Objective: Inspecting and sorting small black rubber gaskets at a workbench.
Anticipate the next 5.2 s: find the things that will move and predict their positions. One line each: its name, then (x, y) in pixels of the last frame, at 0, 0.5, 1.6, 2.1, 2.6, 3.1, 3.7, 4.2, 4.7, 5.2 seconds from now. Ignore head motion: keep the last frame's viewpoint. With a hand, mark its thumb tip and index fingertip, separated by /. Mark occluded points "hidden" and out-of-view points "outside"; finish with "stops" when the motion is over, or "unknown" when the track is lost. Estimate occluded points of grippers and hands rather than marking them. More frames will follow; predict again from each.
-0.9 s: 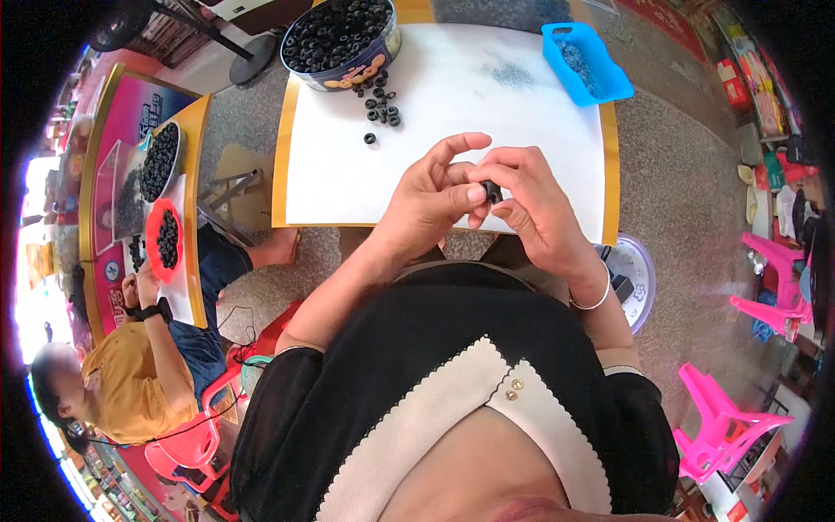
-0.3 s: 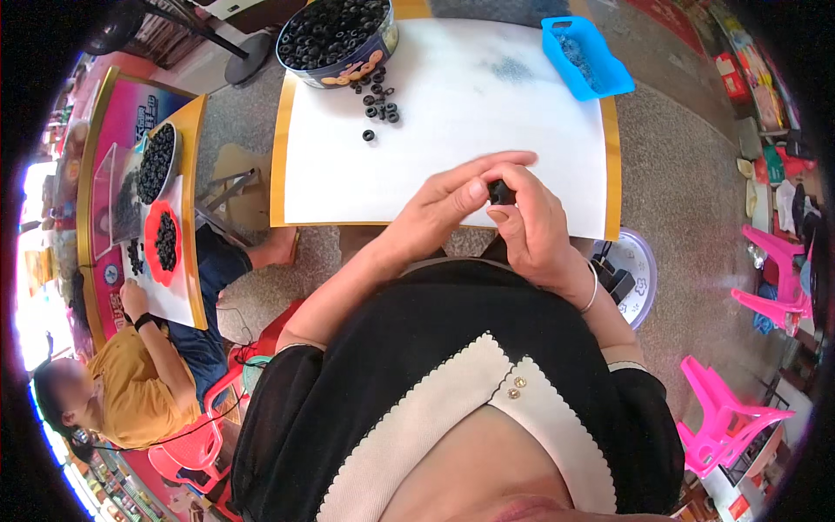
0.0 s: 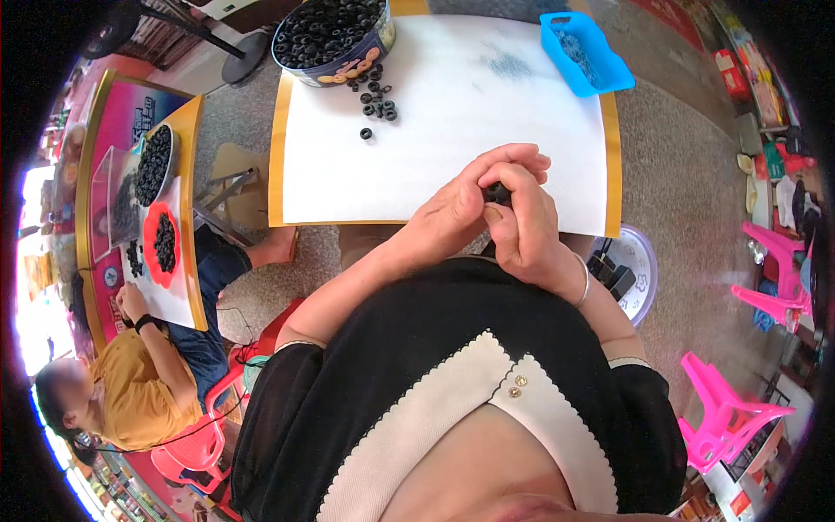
small black rubber gasket: (496, 194) (477, 176) (478, 168) (478, 168) (481, 170) (479, 167) (472, 167) (477, 171) (476, 183) (479, 189)
left hand: (472, 190)/(530, 149) (499, 176)/(508, 156) (469, 166)/(480, 163) (476, 176)/(480, 162) (470, 165)/(487, 164) (470, 168)/(483, 160) (471, 175)/(475, 158) (472, 177)/(480, 158) (471, 187)/(463, 133) (470, 189)/(459, 124)
right hand: (488, 201)/(488, 175) (474, 183)/(471, 165) (491, 173)/(491, 165) (488, 173)/(493, 166) (492, 171)/(495, 168) (500, 170)/(496, 158) (494, 177)/(486, 162) (490, 183)/(490, 177) (489, 196)/(477, 160) (478, 205)/(465, 169)

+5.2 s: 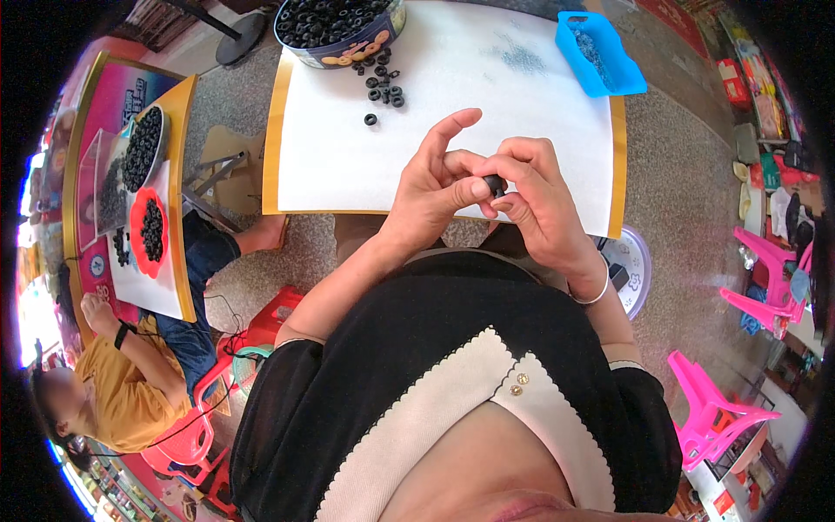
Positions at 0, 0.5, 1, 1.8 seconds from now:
small black rubber gasket: (494, 185) (507, 178) (495, 184) (494, 148)
left hand: (486, 185)/(474, 116) (452, 152)/(484, 133) (512, 214)/(536, 161) (482, 141)/(494, 142)
right hand: (493, 202)/(482, 164) (494, 197)/(496, 162) (475, 193)/(487, 168) (514, 148)/(493, 137)

